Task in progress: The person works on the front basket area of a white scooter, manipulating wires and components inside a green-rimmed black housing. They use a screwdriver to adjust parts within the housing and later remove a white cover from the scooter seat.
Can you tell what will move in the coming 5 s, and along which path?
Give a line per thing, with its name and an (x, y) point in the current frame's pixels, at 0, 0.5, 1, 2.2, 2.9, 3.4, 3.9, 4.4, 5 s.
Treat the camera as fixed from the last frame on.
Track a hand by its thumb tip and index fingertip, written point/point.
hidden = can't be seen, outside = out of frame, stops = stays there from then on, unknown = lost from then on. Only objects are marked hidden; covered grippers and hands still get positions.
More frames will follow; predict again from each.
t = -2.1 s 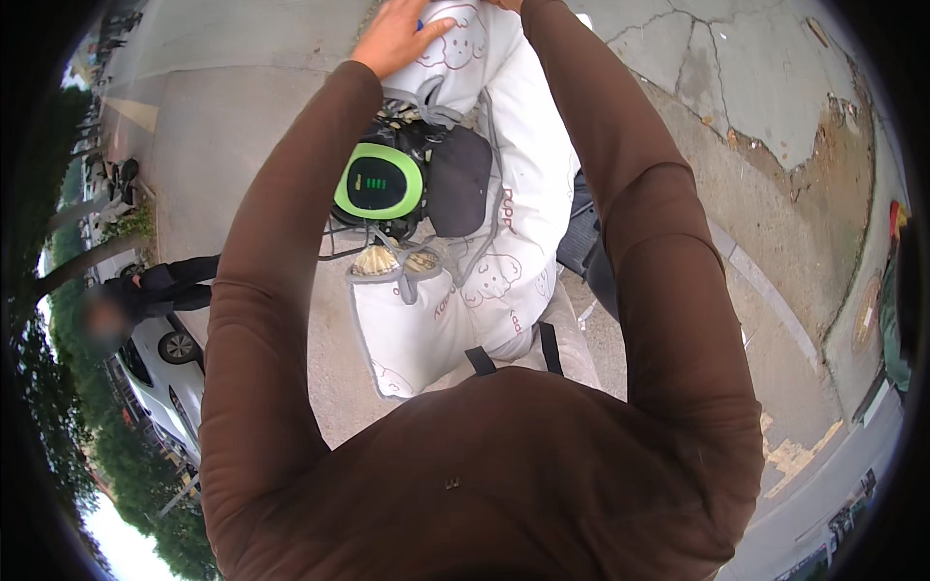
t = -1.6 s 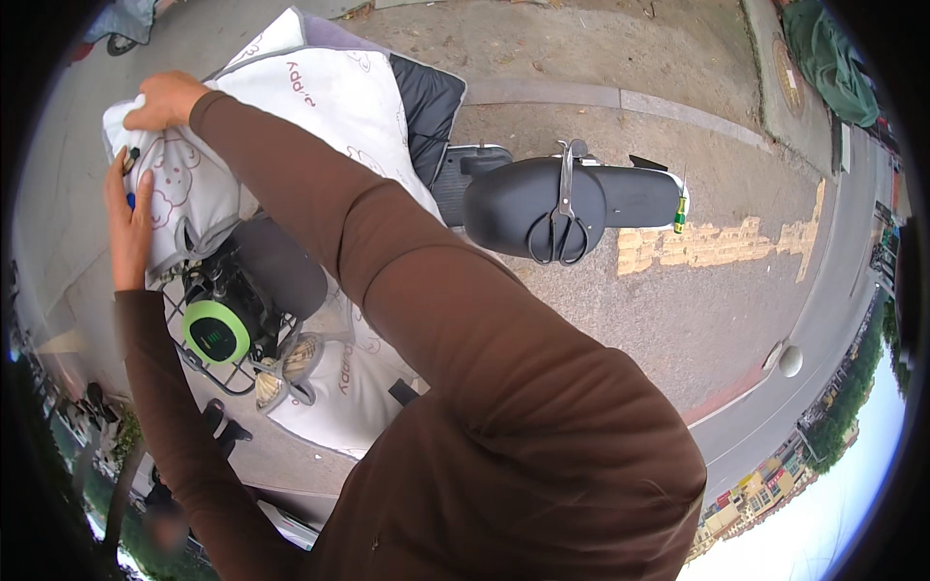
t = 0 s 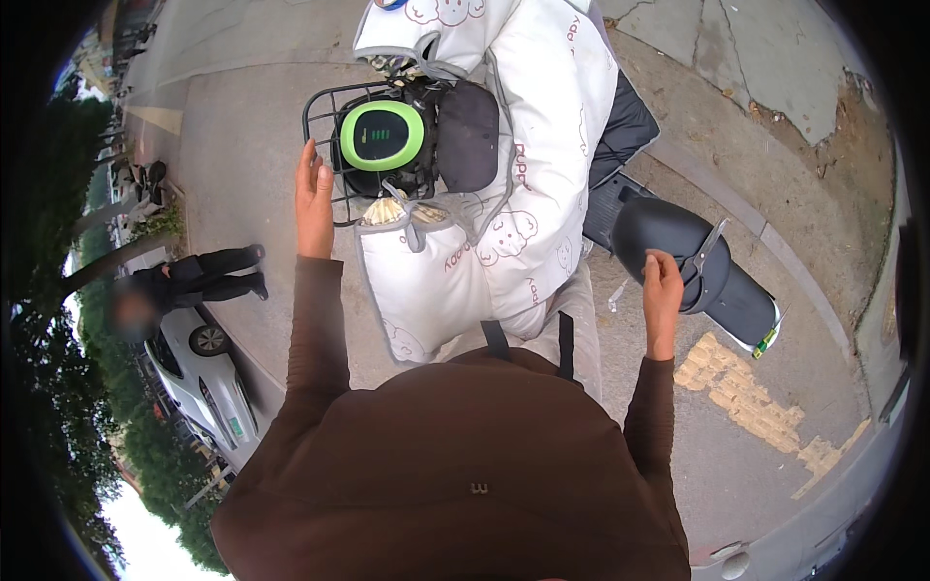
green-rimmed black display housing: (382, 135) (375, 137) (370, 140) (337, 134) (377, 138) stops
green and yellow screwdriver: (764, 343) (764, 343) (764, 343) (764, 343) (764, 343) (764, 343) (758, 334) (774, 291) (565, 221)
left hand: (318, 161)/(309, 142) (340, 134)/(368, 127) (339, 138)/(367, 130) (318, 138)/(337, 129) (587, 261)/(590, 252) (700, 284)/(704, 295) (707, 318)/(713, 313) (557, 246)/(564, 252) (479, 162)/(491, 160)
right hand: (652, 257)/(648, 254) (425, 167)/(416, 156) (447, 117)/(447, 97) (689, 284)/(689, 277) (707, 284)/(712, 280) (720, 298)/(725, 295) (743, 337)/(754, 341) (767, 316)/(770, 302) (595, 255)/(586, 230)

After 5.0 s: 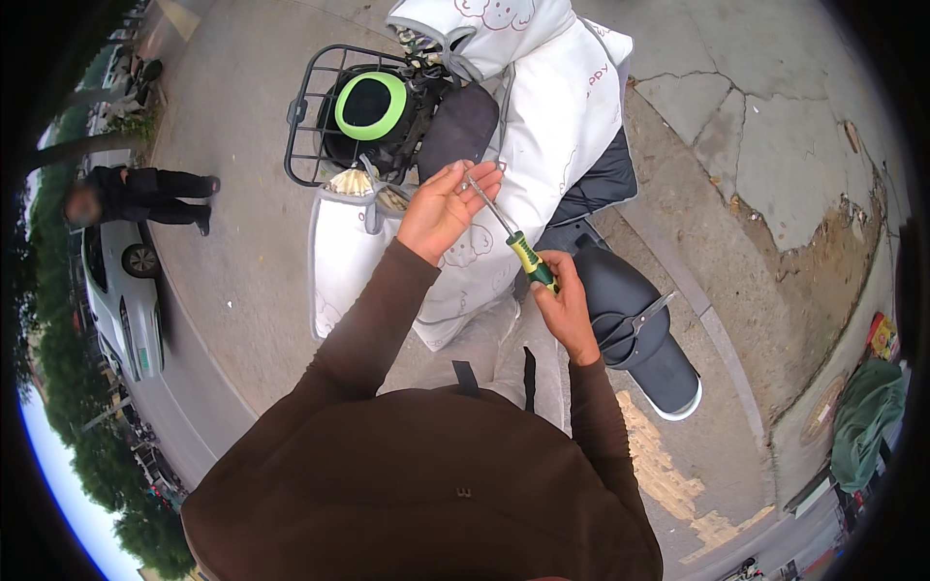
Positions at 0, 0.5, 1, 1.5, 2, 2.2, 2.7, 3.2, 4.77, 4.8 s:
green and yellow screwdriver: (520, 245) (511, 217) (487, 155) (478, 139) (475, 134) (474, 133) (476, 128) (474, 133) stops
small metal screw: (466, 180) (449, 156) (423, 118) (407, 112) hidden hidden hidden hidden hidden hidden
left hand: (458, 163)/(470, 165) (441, 157)/(452, 154) (419, 119)/(423, 114) (408, 116)/(412, 110) (402, 119)/(409, 112) (418, 117)/(429, 113) (447, 114)/(452, 126) stops
right hand: (538, 286)/(537, 260) (532, 253)/(532, 232) (513, 173)/(511, 164) (514, 146)/(503, 149) (515, 137)/(501, 145) (515, 128)/(503, 154) (522, 146)/(507, 148) (517, 138)/(498, 164) (512, 149)/(502, 165) (511, 150)/(502, 167)

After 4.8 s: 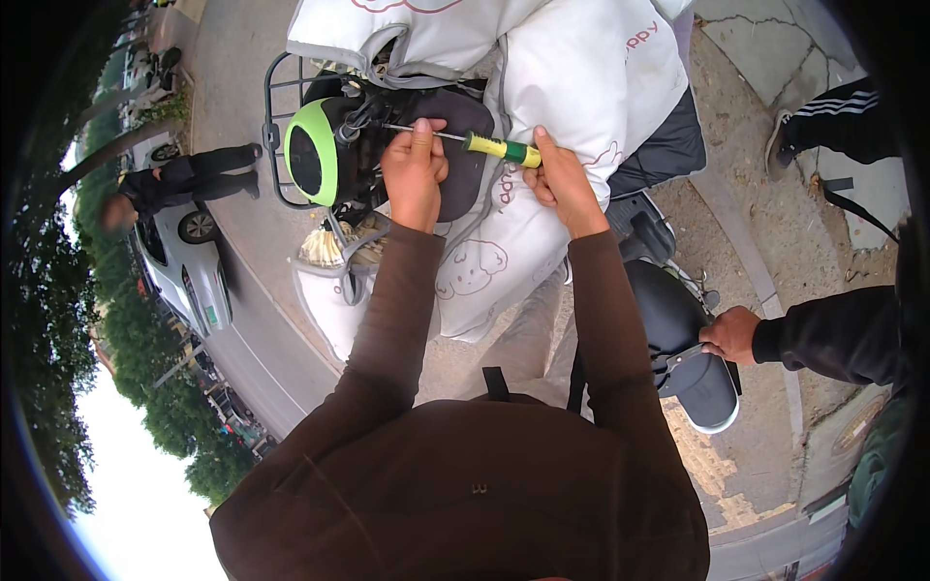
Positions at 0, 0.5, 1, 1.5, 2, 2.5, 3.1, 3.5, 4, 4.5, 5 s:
green and yellow screwdriver: (472, 142) (472, 146) (472, 139) (470, 143) (474, 138) (472, 136) (497, 189) (500, 195) (493, 197) (470, 190) (470, 187)
small metal screw: hidden hidden hidden hidden hidden hidden (408, 169) (405, 177) (401, 180) (383, 172) (383, 173)
left hand: (424, 117)/(441, 134) (420, 117)/(440, 127) (420, 116)/(439, 127) (416, 119)/(436, 123) (453, 207)/(450, 186) (428, 199)/(445, 192) (399, 179)/(411, 169) (398, 183)/(409, 175) (393, 182)/(405, 176) (383, 177)/(389, 168) (383, 178)/(387, 170)
right hand: (532, 144)/(522, 165) (548, 130)/(528, 152) (536, 140)/(516, 155) (527, 140)/(510, 154) (519, 128)/(506, 161) (526, 133)/(512, 150) (551, 195)/(535, 195) (547, 212)/(538, 202) (536, 215)/(531, 204) (508, 204)/(504, 197) (506, 197)/(501, 189)

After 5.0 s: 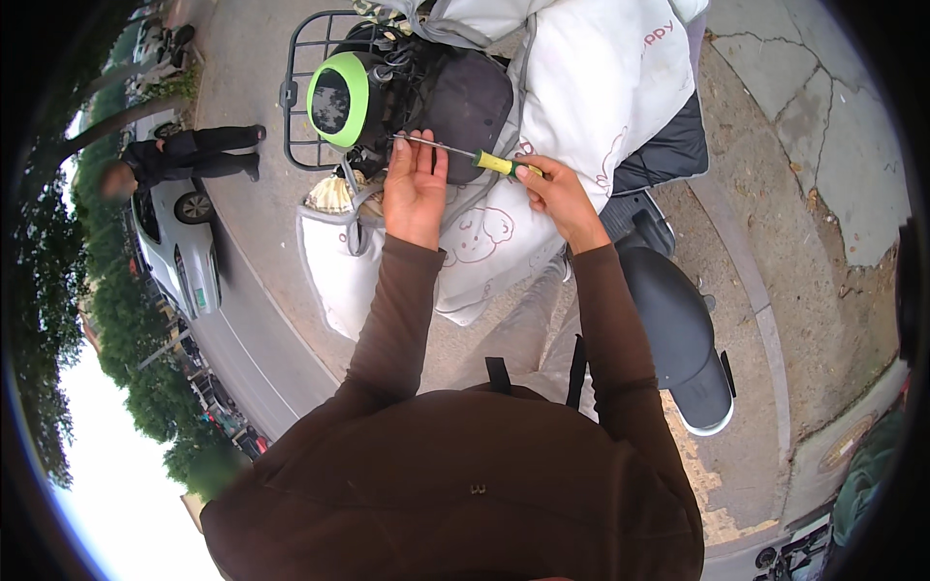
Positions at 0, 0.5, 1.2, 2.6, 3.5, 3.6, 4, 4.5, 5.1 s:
left hand: (398, 141)/(402, 134) (395, 140)/(405, 129) (464, 140)/(465, 132) (482, 143)/(478, 135) (479, 146)/(475, 137) (480, 146)/(476, 136) (475, 143)/(473, 134) (464, 138)/(464, 129) (487, 152)/(481, 140)
right hand: (517, 172)/(512, 165) (523, 144)/(510, 153) (538, 143)/(518, 172) (533, 158)/(521, 172) (532, 147)/(511, 160) (536, 146)/(515, 160) (527, 156)/(514, 162) (519, 149)/(504, 171) (535, 149)/(516, 156)

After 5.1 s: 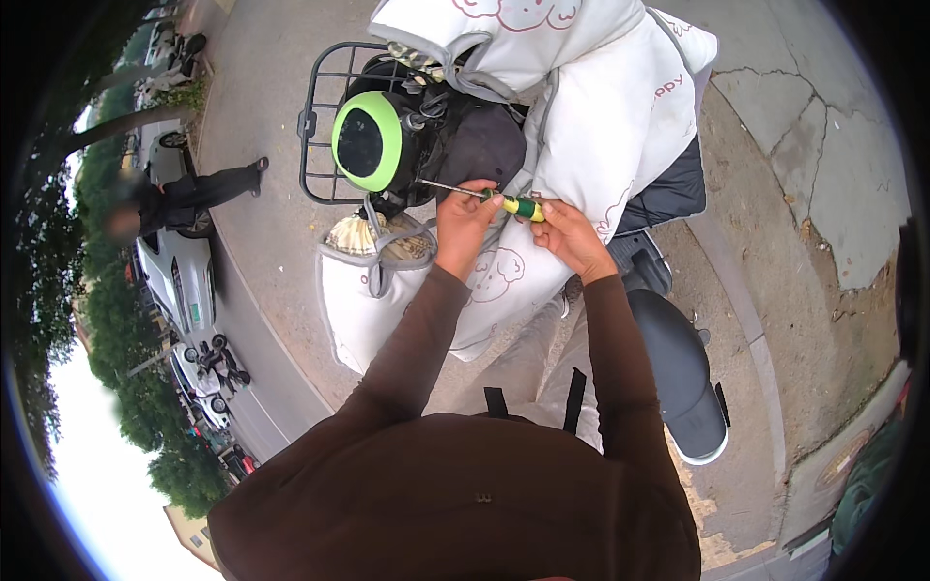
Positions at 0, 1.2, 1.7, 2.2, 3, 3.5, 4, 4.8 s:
green and yellow screwdriver: (493, 199) (490, 204) (486, 201) (482, 200) (485, 200) (481, 201) (484, 201) (480, 172)
left hand: (502, 197)/(496, 184) (361, 105)/(372, 87) (357, 103)/(369, 87) (353, 100)/(369, 86) (359, 100)/(372, 88) (359, 102)/(372, 88) (356, 101)/(369, 87) (345, 101)/(362, 88)
right hand: (547, 194)/(528, 200) (500, 219)/(511, 199) (485, 218)/(506, 205) (481, 211)/(501, 206) (477, 205)/(498, 207) (473, 206)/(498, 207) (484, 195)/(502, 210) (475, 184)/(493, 178)

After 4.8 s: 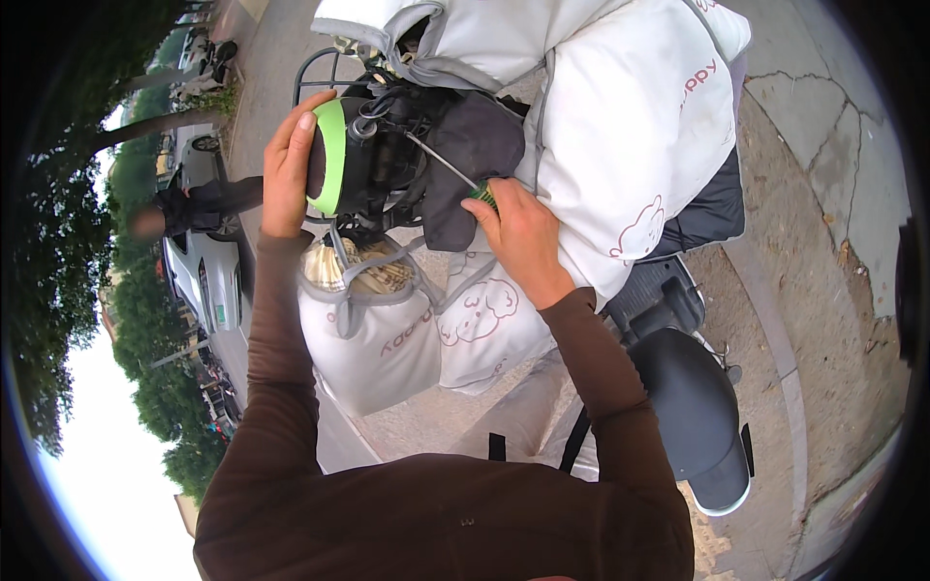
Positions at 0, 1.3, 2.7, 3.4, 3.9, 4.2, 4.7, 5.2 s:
green and yellow screwdriver: (475, 189) (508, 158) (444, 130) outside outside outside outside (450, 137)
blue tape roll: hidden hidden outside outside outside outside outside (299, 283)
left hand: (309, 112)/(334, 97) (333, 112)/(349, 95) (403, 379)/(372, 336) (404, 376)/(373, 331) (402, 373)/(368, 330) (398, 372)/(362, 329) (388, 347)/(337, 310) (359, 330)/(322, 289)
right hand: (468, 204)/(491, 196) (503, 174)/(515, 155) (450, 131)/(417, 100) outside outside outside outside (459, 153)/(439, 118)

